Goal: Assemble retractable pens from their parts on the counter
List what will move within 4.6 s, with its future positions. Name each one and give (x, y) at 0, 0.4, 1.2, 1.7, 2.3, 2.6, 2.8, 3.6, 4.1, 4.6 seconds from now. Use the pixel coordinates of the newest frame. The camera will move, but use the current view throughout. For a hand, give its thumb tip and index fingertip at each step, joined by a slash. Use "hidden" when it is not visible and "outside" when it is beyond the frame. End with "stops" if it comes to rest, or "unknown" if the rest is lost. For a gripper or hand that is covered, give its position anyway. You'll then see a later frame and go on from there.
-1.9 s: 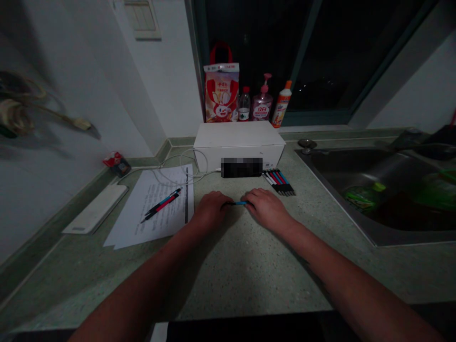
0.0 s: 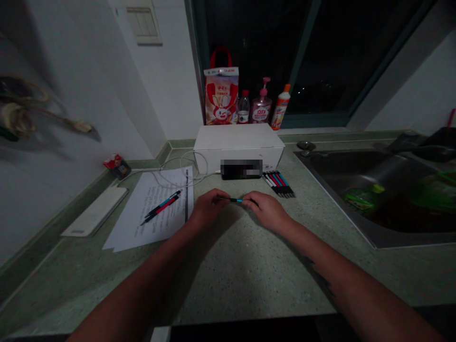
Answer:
blue retractable pen with black grip: (239, 199) (239, 201) (239, 201) (240, 201) (246, 204) (247, 204) (247, 204) (247, 203) (243, 193) (244, 191)
left hand: (227, 199)/(227, 199) (227, 197)/(226, 199) (226, 199)/(227, 199) (224, 198)/(226, 198) (246, 231)/(243, 228) (245, 230)/(244, 227) (244, 229)/(244, 227) (242, 227)/(243, 225) (228, 200)/(230, 197) (230, 200)/(229, 199)
right hand: (243, 202)/(241, 204) (243, 202)/(241, 204) (242, 202)/(243, 209) (242, 201)/(244, 204) (245, 193)/(248, 185) (245, 193)/(248, 185) (246, 192)/(249, 186) (247, 191)/(249, 185) (251, 186)/(255, 184) (249, 188)/(252, 188)

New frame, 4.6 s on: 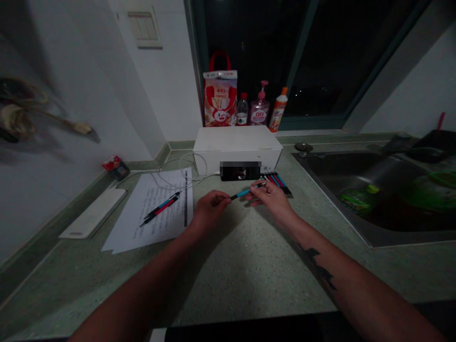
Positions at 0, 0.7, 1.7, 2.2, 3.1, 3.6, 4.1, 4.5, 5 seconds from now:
blue retractable pen with black grip: (244, 193) (286, 181) hidden hidden hidden hidden hidden (285, 184) (285, 184)
red retractable pen barrel: (164, 207) (164, 207) hidden hidden hidden hidden (193, 203) (240, 206) (242, 197)
black pen grip section: (147, 220) (147, 220) hidden hidden hidden hidden hidden hidden (225, 200)
left hand: (229, 201)/(228, 201) (230, 203)/(231, 201) (175, 196)/(177, 198) (181, 199)/(182, 200) (182, 200)/(182, 202) (179, 201)/(177, 201) (192, 203)/(192, 203) (230, 211)/(234, 209) (225, 202)/(229, 201)
right hand: (248, 189)/(251, 189) (288, 179)/(289, 176) (280, 180)/(279, 178) (277, 181)/(275, 179) (275, 183)/(274, 180) (274, 183)/(273, 181) (263, 186)/(260, 185) (239, 206)/(236, 208) (245, 196)/(246, 199)

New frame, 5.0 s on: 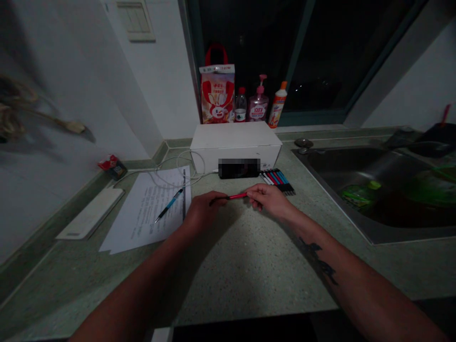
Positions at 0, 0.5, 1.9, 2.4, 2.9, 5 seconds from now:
red retractable pen barrel: (239, 196) (241, 194) (240, 203) (242, 203) (244, 202) (260, 182)
black pen grip section: (222, 199) (221, 197) (224, 203) (225, 202) (226, 204) (232, 206)
left hand: (223, 201)/(227, 199) (222, 199)/(225, 198) (226, 204)/(231, 203) (227, 205)/(232, 204) (229, 206)/(234, 205) (230, 209)/(235, 207)
right hand: (243, 194)/(245, 197) (244, 197)/(243, 194) (241, 204)/(239, 210) (242, 200)/(242, 208) (239, 206)/(237, 208) (256, 184)/(252, 181)

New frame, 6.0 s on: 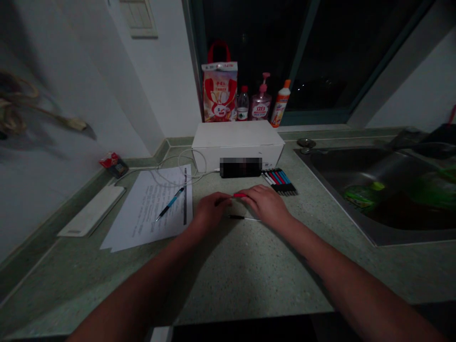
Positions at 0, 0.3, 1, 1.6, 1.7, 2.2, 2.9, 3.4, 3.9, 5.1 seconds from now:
black pen grip section: (237, 217) (237, 217) (237, 217) (237, 218) (237, 217) (232, 207) (222, 205) (222, 205) (222, 204) (238, 198)
thin pen ink refill: (252, 219) (252, 219) (252, 219) (254, 220) (254, 220) (246, 208) (237, 205) (236, 210) stops
left hand: (228, 201)/(232, 200) (229, 207)/(232, 206) (228, 207)/(231, 203) (237, 218)/(236, 212) (239, 224)/(240, 218) (230, 211)/(236, 206) (224, 206)/(227, 205) (222, 206)/(226, 207) (225, 204)/(227, 205) (227, 201)/(232, 204)
right hand: (241, 199)/(238, 195) (245, 201)/(244, 196) (245, 201)/(242, 200) (248, 195)/(245, 195) (248, 196)/(246, 198) (242, 209)/(240, 207) (245, 204)/(242, 205) (247, 210)/(244, 212) (245, 211)/(243, 214) (244, 198)/(243, 200)

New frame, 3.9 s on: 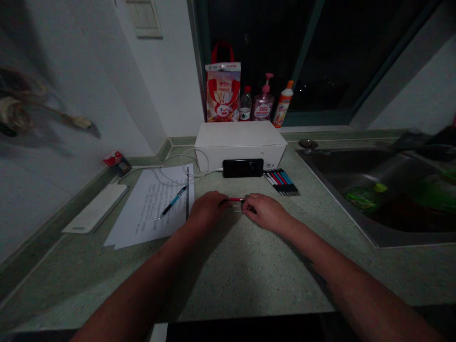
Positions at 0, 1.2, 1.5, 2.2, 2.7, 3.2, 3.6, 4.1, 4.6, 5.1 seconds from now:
black pen grip section: (224, 203) (240, 197) (239, 199) (244, 200) (245, 210) (243, 217) (244, 216) (243, 204) (244, 202) (244, 200)
left hand: (227, 203)/(229, 204) (229, 200)/(234, 203) (230, 200)/(234, 201) (232, 203)/(237, 202) (219, 199)/(224, 200) (215, 205)/(220, 205) (217, 206)/(219, 206) (233, 206)/(235, 205) stops
right hand: (247, 211)/(245, 213) (246, 198)/(245, 200) (244, 200)/(243, 205) (241, 204)/(238, 201) (243, 214)/(242, 211) (246, 207)/(246, 209) (244, 221)/(241, 218) (244, 209)/(244, 205) (242, 207)/(242, 204) (243, 205)/(242, 199)

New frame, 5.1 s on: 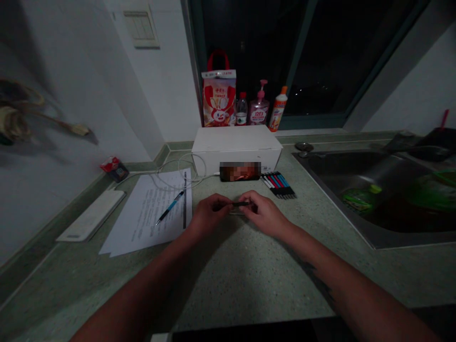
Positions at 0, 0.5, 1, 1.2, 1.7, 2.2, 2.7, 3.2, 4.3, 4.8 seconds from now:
red retractable pen barrel: (233, 203) (233, 203) (233, 203) (233, 203) (233, 203) (233, 203) (233, 203) (233, 203) (236, 207) (252, 193)
black pen grip section: (241, 203) (237, 202) (240, 203) (237, 204) (238, 205) (244, 226) stops
left hand: (232, 207)/(230, 207) (231, 205)/(229, 205) (230, 204)/(229, 204) (231, 205)/(229, 206) (232, 208)/(232, 208) (231, 218)/(233, 219) (221, 211)/(225, 216) (228, 213)/(230, 215) (225, 207)/(227, 210) (231, 218)/(231, 216)
right hand: (240, 209)/(239, 203) (241, 204)/(241, 208) (240, 208)/(240, 203) (240, 204)/(241, 209) (241, 202)/(245, 214) (249, 214)/(247, 217) (249, 214)/(247, 216) (244, 215)/(244, 216) (243, 209)/(240, 206) (251, 198)/(250, 192)

